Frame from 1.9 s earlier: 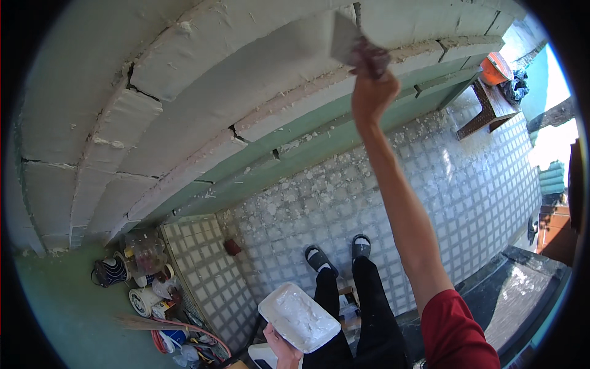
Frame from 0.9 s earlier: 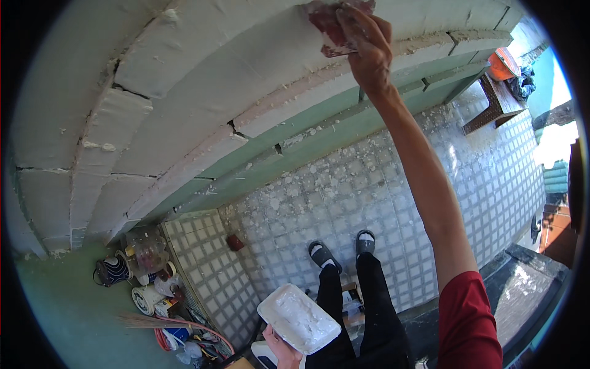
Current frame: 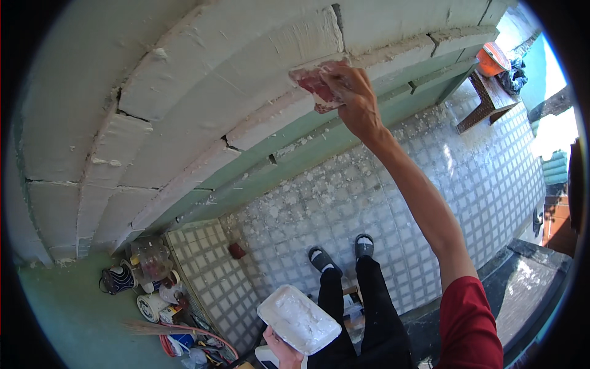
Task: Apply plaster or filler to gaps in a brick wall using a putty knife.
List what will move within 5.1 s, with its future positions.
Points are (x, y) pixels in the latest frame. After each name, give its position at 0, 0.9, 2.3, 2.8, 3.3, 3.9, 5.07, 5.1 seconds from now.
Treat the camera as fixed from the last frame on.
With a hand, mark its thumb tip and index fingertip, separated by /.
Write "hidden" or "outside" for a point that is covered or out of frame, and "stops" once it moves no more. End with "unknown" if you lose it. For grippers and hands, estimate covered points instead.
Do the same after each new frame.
red plaster-stained putty scraper: (319, 84) (290, 64) (308, 65) (338, 49) (233, 87) (238, 101) (238, 92) (246, 97)
white rectangular plastic tub of plaster: (299, 319) (293, 324) (292, 322) (292, 323) (295, 322) (298, 317) (280, 323) (279, 323)
left hand: (268, 326)/(281, 311) (259, 331)/(275, 317) (259, 328)/(274, 315) (259, 331)/(274, 317) (261, 328)/(276, 315) (263, 323)/(277, 310) (248, 327)/(263, 315) (247, 328)/(261, 315)
right hand: (339, 95)/(324, 76) (288, 68)/(292, 69) (311, 75)/(310, 73) (342, 56)/(344, 55) (233, 91)/(231, 87) (236, 102)/(235, 99) (230, 102)/(234, 101) (238, 103)/(242, 102)

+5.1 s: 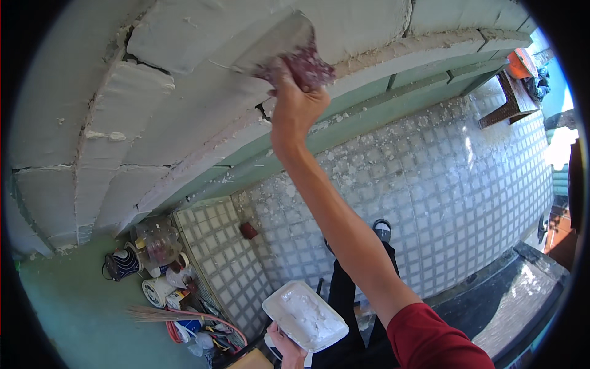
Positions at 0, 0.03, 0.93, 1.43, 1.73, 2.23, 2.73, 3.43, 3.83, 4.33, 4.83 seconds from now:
red plaster-stained putty scraper: (288, 55) (296, 63) (269, 95) (349, 46) (287, 54) (260, 106) (396, 43) (355, 61) (368, 72) (337, 49) (348, 47)
white rectangular plastic tub of plaster: (305, 316) (304, 316) (291, 317) (293, 318) (304, 314) (314, 320) (323, 322) (293, 335) (278, 354) (269, 361) (260, 367)
left hand: (271, 322)/(286, 308) (270, 323)/(284, 308) (257, 321)/(273, 307) (258, 324)/(273, 308) (269, 321)/(284, 307) (280, 329)/(294, 313) (288, 330)/(302, 314) (257, 347)/(270, 322) (239, 367)/(252, 339) unknown
right hand: (277, 66)/(281, 65) (285, 68)/(290, 68) (274, 106)/(277, 98) (350, 58)/(349, 52) (294, 60)/(292, 55) (291, 104)/(281, 99) (398, 58)/(398, 52) (351, 65)/(351, 72) (360, 73)/(354, 84) (327, 56)/(317, 67) (336, 53)/(325, 57)

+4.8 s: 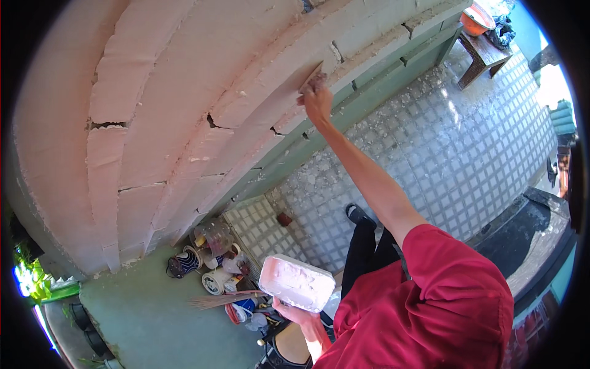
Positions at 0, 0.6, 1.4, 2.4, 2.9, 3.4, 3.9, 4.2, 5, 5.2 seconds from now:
red plaster-stained putty scraper: (312, 81) (338, 82) (331, 70) (338, 87) (331, 92) (303, 94) (305, 95) (344, 58) (381, 253) (388, 249)
white rectangular plastic tub of plaster: (297, 283) (304, 278) (321, 270) (347, 271) (350, 276) (338, 280) (329, 280) (330, 282) (348, 225) (356, 219)
left hand: (274, 296)/(278, 275) (281, 292)/(286, 271) (297, 284)/(306, 263) (325, 286)/(330, 269) (327, 293)/(332, 275) (315, 294)/(321, 277) (306, 294)/(313, 277) (308, 294)/(314, 277) (311, 234)/(333, 209) (317, 228)/(342, 202)
right hand: (305, 88)/(300, 91) (331, 83)/(327, 88) (329, 80)/(324, 81) (332, 86)/(332, 88) (324, 93)/(326, 97) (308, 98)/(311, 96) (312, 96)/(312, 94) (344, 62)/(343, 58) (401, 248)/(393, 241) (408, 252)/(400, 246)

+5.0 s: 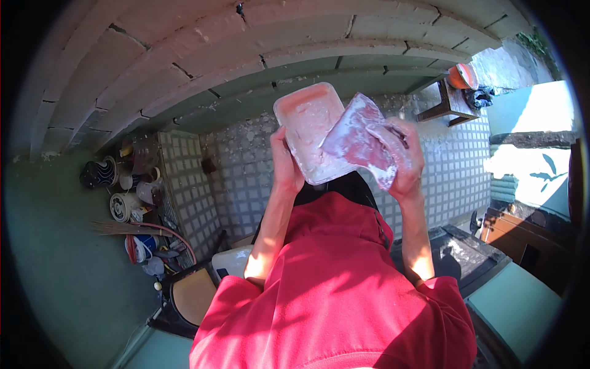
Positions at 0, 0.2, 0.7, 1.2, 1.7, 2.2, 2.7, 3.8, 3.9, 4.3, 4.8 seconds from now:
red plaster-stained putty scraper: (360, 140) (365, 140) (433, 102) (446, 99) (436, 93) (438, 81) (420, 81) (417, 79) (421, 77) (427, 77) (430, 76)
white rectangular plastic tub of plaster: (316, 133) (328, 126) (382, 106) (419, 103) (414, 96) (405, 90) (404, 87) (396, 87) (396, 85) (395, 79) (398, 75)
left hand: (280, 127)/(306, 117) (293, 118)/(319, 111) (356, 101)/(365, 94) (400, 94)/(399, 88) (399, 87)/(393, 79) (387, 81)/(382, 73) (386, 77)/(383, 70) (377, 75)/(383, 71) (378, 73)/(386, 72) (374, 67)/(385, 68) (377, 64)/(387, 69)
right hand: (375, 144)/(377, 125) (378, 154)/(380, 133) (438, 115)/(435, 106) (452, 105)/(448, 105) (441, 100)/(436, 98) (442, 92)/(438, 93) (429, 97)/(422, 90) (425, 93)/(423, 92) (428, 89)/(425, 89) (430, 87)/(423, 78) (436, 86)/(430, 80)

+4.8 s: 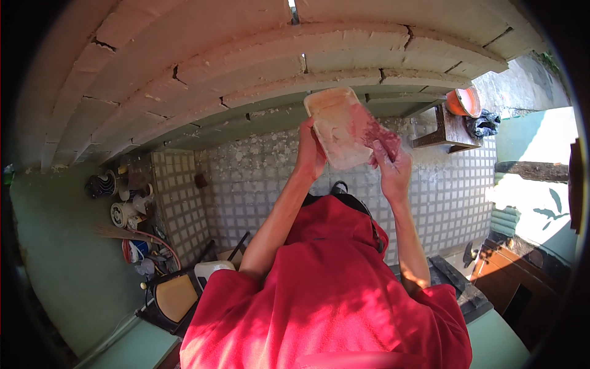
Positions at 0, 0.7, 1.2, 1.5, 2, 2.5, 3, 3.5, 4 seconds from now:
red plaster-stained putty scraper: (372, 132) (375, 127) (377, 127) (354, 133) (338, 124) (331, 74) (327, 62) (324, 63) (337, 56)
white rectangular plastic tub of plaster: (339, 127) (343, 119) (342, 119) (334, 118) (320, 112) (319, 101) (321, 98) (310, 139) (293, 169)
left hand: (311, 119)/(329, 120) (315, 109)/(331, 107) (315, 111)/(329, 107) (307, 113)/(321, 109) (300, 107)/(314, 103) (296, 94)/(309, 86) (301, 89)/(315, 84) (289, 130)/(301, 128) (272, 162)/(284, 159)
right hand: (377, 147)/(372, 137) (379, 138)/(374, 134) (377, 137)/(372, 136) (361, 143)/(357, 128) (346, 132)/(345, 119) (345, 86)/(339, 72) (340, 72)/(334, 55) (339, 75)/(330, 59) (349, 69)/(344, 53)

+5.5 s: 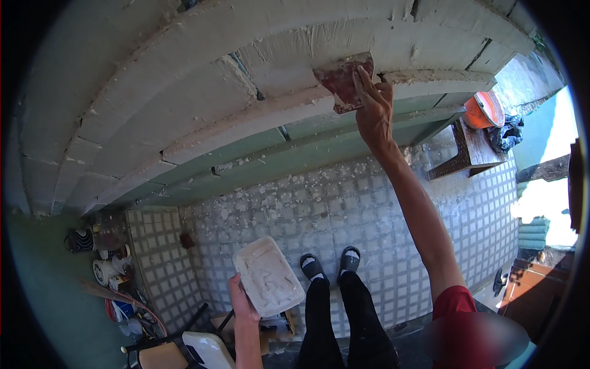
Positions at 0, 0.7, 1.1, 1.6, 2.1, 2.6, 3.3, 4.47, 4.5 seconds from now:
red plaster-stained putty scraper: (345, 81) (316, 73) (291, 64) (317, 69) (393, 53) (380, 46) (314, 103) (331, 80) (340, 88)
white rectangular plastic tub of plaster: hidden hidden (259, 287) (261, 286) (261, 291) (264, 296) (247, 307) (242, 316) (242, 317)
right hand: (365, 100)/(354, 75) (321, 91)/(321, 88) (291, 74)/(295, 71) (322, 79)/(322, 73) (386, 61)/(392, 61) (372, 49)/(376, 52) (314, 101)/(304, 109) (322, 85)/(319, 81) (327, 90)/(324, 85)

